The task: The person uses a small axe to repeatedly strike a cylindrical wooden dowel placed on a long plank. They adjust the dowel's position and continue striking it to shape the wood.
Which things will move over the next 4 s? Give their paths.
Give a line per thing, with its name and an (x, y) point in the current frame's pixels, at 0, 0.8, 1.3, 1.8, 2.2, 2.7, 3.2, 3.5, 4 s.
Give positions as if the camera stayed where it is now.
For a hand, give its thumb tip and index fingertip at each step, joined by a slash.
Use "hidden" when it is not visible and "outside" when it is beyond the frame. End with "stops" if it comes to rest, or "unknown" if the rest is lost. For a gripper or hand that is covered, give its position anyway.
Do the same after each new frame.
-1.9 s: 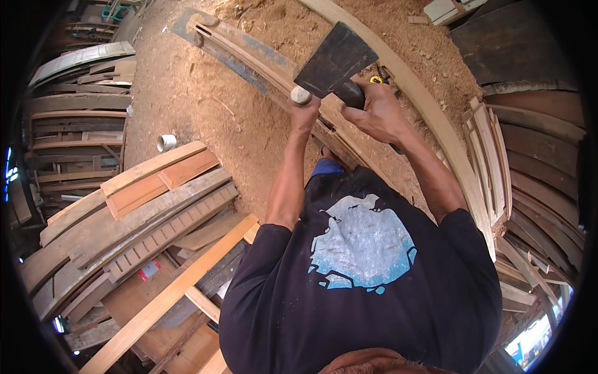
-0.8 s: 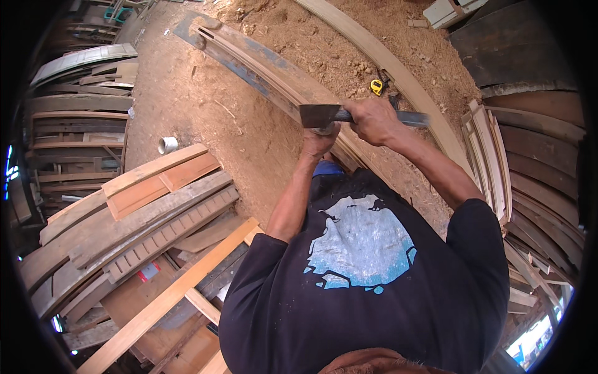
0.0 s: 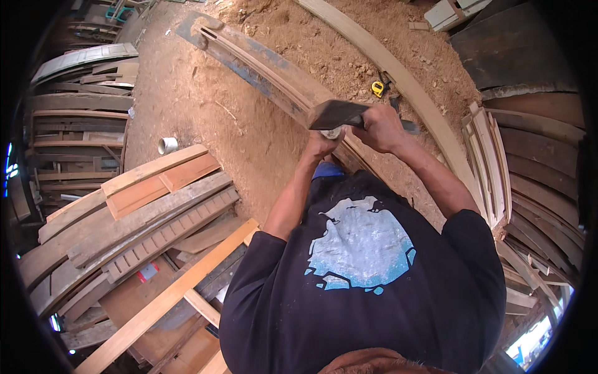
small axe with dark handle: (344, 115) (392, 66) (345, 85) (333, 91) (338, 91) (331, 98) (374, 91) (393, 96) (408, 119)
short chisel with round handle: (330, 134) (306, 90) (319, 104) (323, 113) (323, 111) (322, 119) (294, 88) (406, 148) (418, 163)
left hand: (345, 128)/(340, 116) (325, 85)/(317, 88) (335, 101)/(329, 95) (338, 108)/(330, 98) (337, 104)/(332, 98) (335, 115)/(330, 109) (320, 85)/(308, 81) (402, 149)/(412, 136) (318, 98)/(285, 89)
right hand: (357, 128)/(360, 117) (373, 95)/(376, 85) (359, 105)/(358, 95) (353, 107)/(351, 96) (355, 109)/(357, 96) (351, 112)/(349, 100) (368, 121)/(373, 116) (393, 121)/(389, 121) (413, 145)/(418, 139)

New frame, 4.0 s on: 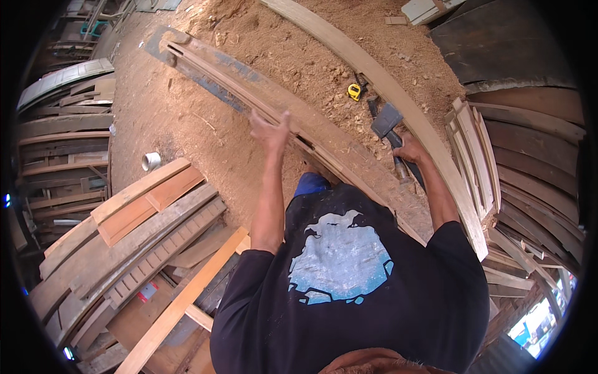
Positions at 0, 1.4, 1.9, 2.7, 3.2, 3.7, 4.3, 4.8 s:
small axe with dark handle: (388, 125) (370, 103) (358, 76) (361, 135) (366, 144) (398, 99) (461, 138) (407, 116)
short chisel with round handle: (401, 169) hidden (394, 155) stops
long chisel with round handle: (373, 107) hidden (355, 114) (230, 133) (256, 132) (248, 125) (272, 123) (295, 136)
left hand: (292, 116)/(257, 109) (286, 126)/(256, 124) (289, 119)/(260, 115) (258, 118)/(248, 110) (275, 120)/(260, 109) (270, 104)/(261, 100) (294, 105)/(284, 107) (315, 123)/(310, 120)
right hand: (394, 153)/(400, 145) (376, 120)/(383, 117) (358, 105)/(362, 98) (333, 147)/(335, 129) (344, 152)/(344, 139) (361, 135)/(366, 125) (400, 157)/(403, 131) (346, 136)/(353, 133)

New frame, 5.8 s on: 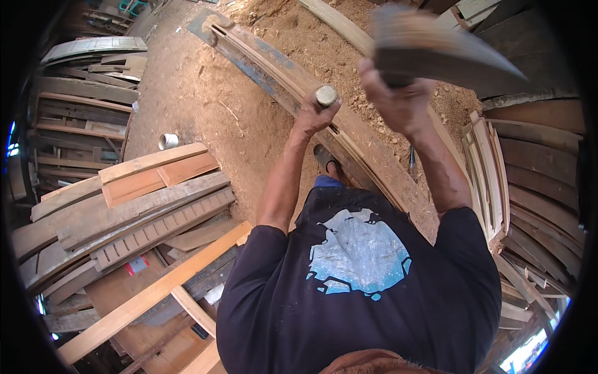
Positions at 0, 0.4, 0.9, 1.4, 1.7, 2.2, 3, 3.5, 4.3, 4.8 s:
small axe with dark handle: (430, 56) (377, 112) (395, 141) (395, 136) (400, 78) (426, 49) (338, 28) (349, 33) (418, 72) (428, 53)
long chisel with round handle: (325, 97) (317, 102) (297, 93) (294, 78) (297, 94) (292, 95) (317, 101) (326, 106) (362, 167) (284, 89)
left hand: (338, 101)/(335, 99) (328, 97)/(322, 95) (292, 70)/(288, 72) (306, 79)/(297, 70) (313, 82)/(304, 84) (307, 86)/(300, 87) (335, 97)/(327, 98) (343, 102)/(335, 103) (374, 171)/(376, 161) (305, 79)/(295, 79)
right hand: (359, 76)/(362, 73) (358, 130)/(357, 119) (368, 142)/(375, 139) (369, 139)/(373, 135) (371, 97)/(381, 95) (379, 65)/(383, 67) (348, 64)/(346, 52) (359, 80)/(357, 68) (394, 105)/(400, 105) (393, 85)/(398, 85)

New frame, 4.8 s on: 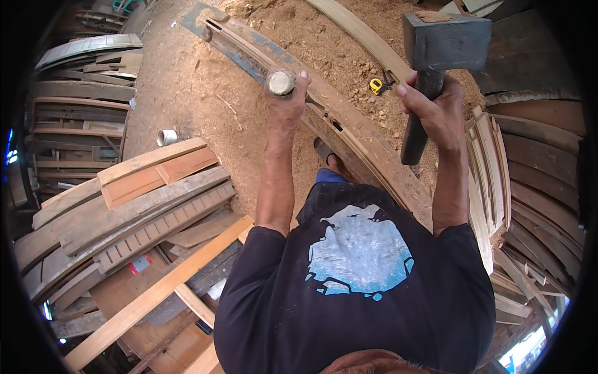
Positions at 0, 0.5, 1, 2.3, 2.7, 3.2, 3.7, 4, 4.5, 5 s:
small axe with dark handle: (439, 52) (452, 55) (361, 97) (403, 109) (423, 139) (435, 155) (425, 206) (390, 204) (347, 238) (370, 235)
long chisel with round handle: (283, 85) (316, 110) (327, 117) (381, 172) (392, 153) (392, 124) stops
long grooved plank with mortises: (344, 133) (344, 133) (344, 133) (344, 133) (348, 133) (343, 127) (344, 131) (350, 130) (360, 156) (347, 178)
left hand: (305, 75)/(294, 75) (331, 103)/(324, 101) (342, 115)/(340, 101) (376, 165)/(384, 143) (337, 124)/(326, 111) (327, 100)/(324, 98) (317, 117)/(328, 104) (325, 120)/(336, 109) (316, 130)/(331, 127) (292, 161)/(311, 154)
right hand: (400, 86)/(406, 86) (397, 90)/(401, 86) (359, 116)/(357, 103) (391, 122)/(389, 125) (405, 134)/(405, 138) (416, 156)/(414, 157) (404, 198)/(401, 200) (370, 190)/(366, 192) (331, 217)/(332, 216) (371, 220)/(370, 219)

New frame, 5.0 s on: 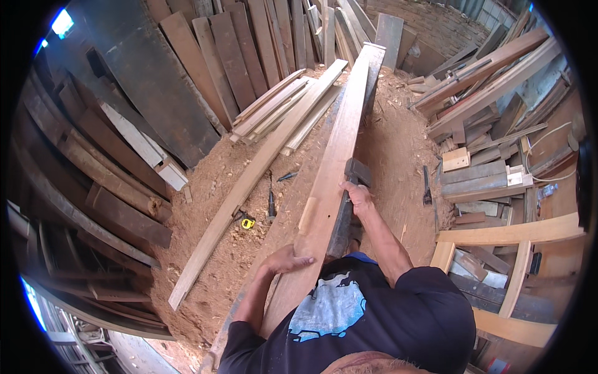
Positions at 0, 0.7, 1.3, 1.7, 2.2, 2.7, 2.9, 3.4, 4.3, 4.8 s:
small axe with dark handle: (354, 178) (358, 163) (340, 202) (330, 206) (320, 223) (325, 215) (321, 218) (320, 220) (332, 215) (363, 247)
long grooved plank with mortises: (317, 217) (328, 197) (322, 218) (320, 224) (325, 208) (320, 234) (315, 233) (311, 234) (300, 220) (300, 234)
left hand: (316, 262)/(310, 252) (293, 246)/(315, 254) (300, 238)/(311, 231) (303, 241)/(313, 235) (302, 247)/(311, 232) (301, 245)/(311, 237) (298, 242)/(312, 238) (295, 245)/(313, 245) (292, 248)/(290, 233) (290, 258)/(281, 250)
right hand: (342, 183)/(343, 184) (345, 189)/(347, 187) (332, 226)/(334, 208) (328, 230)/(332, 214) (333, 236)/(336, 222) (330, 238)/(335, 225) (332, 235)/(339, 224) (328, 236)/(335, 225) (333, 235)/(338, 227) (365, 261)/(371, 261)

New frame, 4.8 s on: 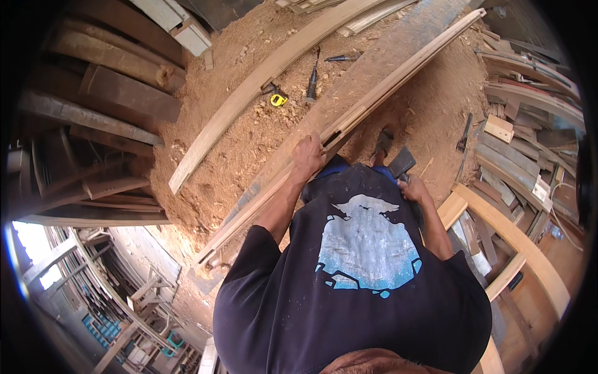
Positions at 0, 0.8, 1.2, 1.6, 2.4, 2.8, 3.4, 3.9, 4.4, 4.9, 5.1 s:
small axe with dark handle: (402, 167) (405, 171) (402, 162) (414, 143) (440, 83) (446, 77) (448, 77) (439, 71) (433, 71) (425, 62) (427, 59)
long grooved plank with mortises: (342, 128) (344, 124) (360, 121) (366, 123) (355, 132) (362, 127) (367, 126) (367, 119) (357, 120) (361, 105) (352, 106)
left hand: (323, 152)/(316, 140) (321, 155)/(317, 145) (338, 155)/(337, 145) (346, 155)/(344, 141) (328, 167)/(324, 150) (331, 164)/(328, 152) (337, 164)/(332, 151) (347, 142)/(344, 135) (377, 118)/(363, 106) (372, 109)/(366, 96) (366, 104)/(362, 95)
right hand: (399, 183)/(404, 186) (401, 185)/(410, 187) (399, 179)/(408, 181) (409, 150)/(411, 157) (431, 69)/(431, 76) (432, 65)/(434, 73) (432, 66)/(434, 72) (427, 59)/(435, 70) (426, 54)/(425, 58) (425, 45)/(421, 46) (419, 48)/(421, 48)

